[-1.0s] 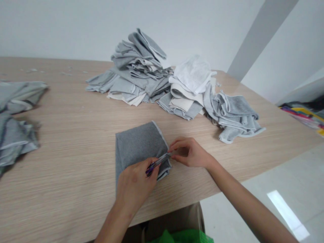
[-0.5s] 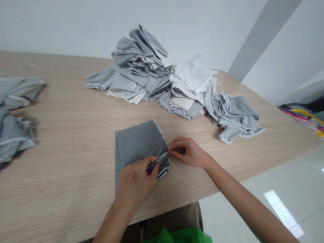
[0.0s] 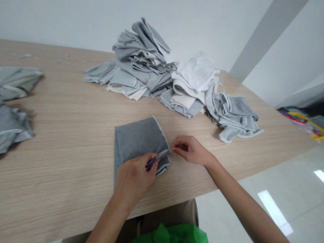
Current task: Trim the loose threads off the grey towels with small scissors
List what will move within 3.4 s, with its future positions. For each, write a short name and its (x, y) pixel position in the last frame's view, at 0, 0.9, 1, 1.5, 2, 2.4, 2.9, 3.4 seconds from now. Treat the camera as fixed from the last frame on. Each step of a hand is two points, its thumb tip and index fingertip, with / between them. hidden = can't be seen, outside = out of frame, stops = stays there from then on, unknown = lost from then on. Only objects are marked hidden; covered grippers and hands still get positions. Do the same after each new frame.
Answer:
small purple-handled thread scissors: (156, 159) (163, 162) (164, 164) (168, 160) (172, 156) (173, 154) (170, 155) (115, 181)
folded grey towel with white edging: (140, 144) (141, 147) (141, 149) (142, 150) stops
left hand: (155, 160)/(157, 158) (162, 158)/(167, 166) (165, 158)/(169, 166) unknown
right hand: (173, 151)/(173, 153) (174, 151)/(174, 153) (174, 151)/(174, 154) (174, 151)/(175, 155) (177, 151)/(177, 155) (177, 152)/(177, 156) (179, 151)/(179, 154) (185, 144)/(186, 149)

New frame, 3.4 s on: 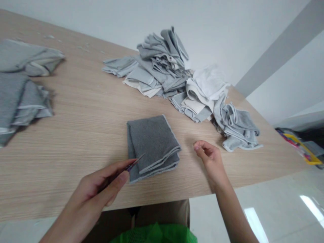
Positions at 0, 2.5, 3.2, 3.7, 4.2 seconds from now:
small purple-handled thread scissors: (129, 167) (72, 174) (139, 164) (162, 155) (162, 156)
folded grey towel with white edging: (152, 146) (152, 146) (152, 146) (154, 140) (153, 138)
left hand: (129, 174)/(134, 163) (86, 174)/(90, 155) (150, 165)/(148, 154) (164, 156)/(163, 154) (161, 157)/(163, 157)
right hand: (194, 145)/(194, 150) (184, 133)/(176, 134) (183, 146)/(179, 144) (181, 149)/(177, 146) (179, 150)/(177, 145)

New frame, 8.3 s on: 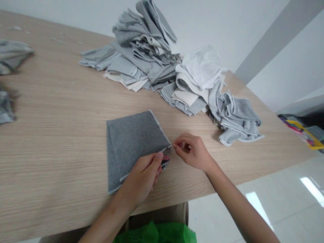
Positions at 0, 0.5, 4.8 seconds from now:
folded grey towel with white edging: (137, 145) (138, 145) (121, 154)
right hand: (176, 147)/(174, 149) (175, 148)/(174, 151) (137, 106)/(108, 101)

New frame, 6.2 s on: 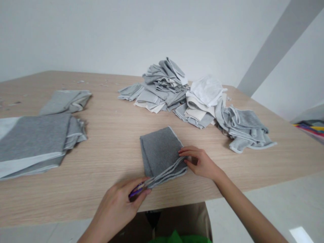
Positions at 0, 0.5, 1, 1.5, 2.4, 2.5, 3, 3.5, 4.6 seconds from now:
small purple-handled thread scissors: (140, 190) (141, 197) (144, 202) (145, 206) (140, 188) (147, 187) (155, 190) (158, 188) (155, 185)
left hand: (148, 190)/(150, 181) (142, 194)/(149, 187) (136, 198)/(151, 190) (135, 203)/(151, 192) (144, 193)/(149, 177) (149, 195)/(153, 178) (158, 193)/(159, 180) (159, 195)/(162, 180) (159, 193)/(164, 179)
right hand: (187, 161)/(178, 158) (186, 160)/(180, 158) (173, 176)/(169, 174) (174, 183)/(168, 182) (174, 177)/(170, 178) (174, 178)/(171, 178) (175, 177)/(171, 179) (175, 176)/(171, 179) (175, 177)/(171, 176)

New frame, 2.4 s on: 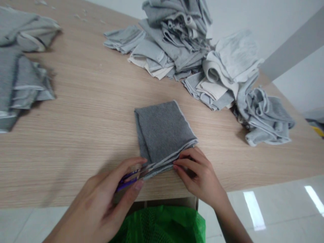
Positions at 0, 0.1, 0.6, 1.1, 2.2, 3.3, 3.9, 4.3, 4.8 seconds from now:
small purple-handled thread scissors: (132, 178) (142, 177) (153, 179) (156, 178) (152, 173) (154, 170) (156, 169) stops
left hand: (138, 185)/(146, 164) (144, 187)/(151, 166) (157, 184)/(158, 167) (157, 186)/(162, 168) (158, 184)/(165, 168) (157, 177)/(169, 165) (159, 178)/(171, 164) (158, 177)/(172, 165) (157, 177)/(174, 169)
right hand: (178, 167)/(173, 166) (177, 167)/(173, 167) (178, 166)/(174, 168) (179, 166)/(173, 168) (179, 166)/(173, 164) (181, 161)/(176, 162) (181, 160)/(177, 163) (181, 160)/(177, 163) (182, 165)/(176, 160)

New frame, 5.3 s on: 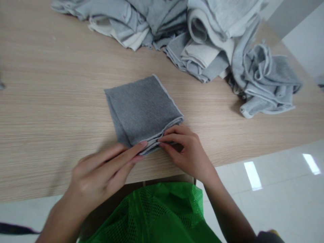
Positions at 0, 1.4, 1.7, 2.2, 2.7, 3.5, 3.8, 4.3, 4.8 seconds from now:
small purple-handled thread scissors: hidden (133, 152) (131, 152) (140, 153) (142, 153) (141, 154) (142, 153) (140, 154) (137, 155)
left hand: (133, 159)/(143, 146) (139, 157)/(149, 147) (136, 158)/(149, 149) (146, 161)/(157, 149) (146, 157)/(161, 147) (142, 157)/(161, 149) (142, 157)/(162, 148) (140, 159)/(155, 150) (144, 159)/(158, 148)
right hand: (162, 144)/(156, 145) (165, 143)/(156, 145) (171, 147)/(163, 142) (173, 144)/(167, 145) (174, 143)/(166, 145) stops

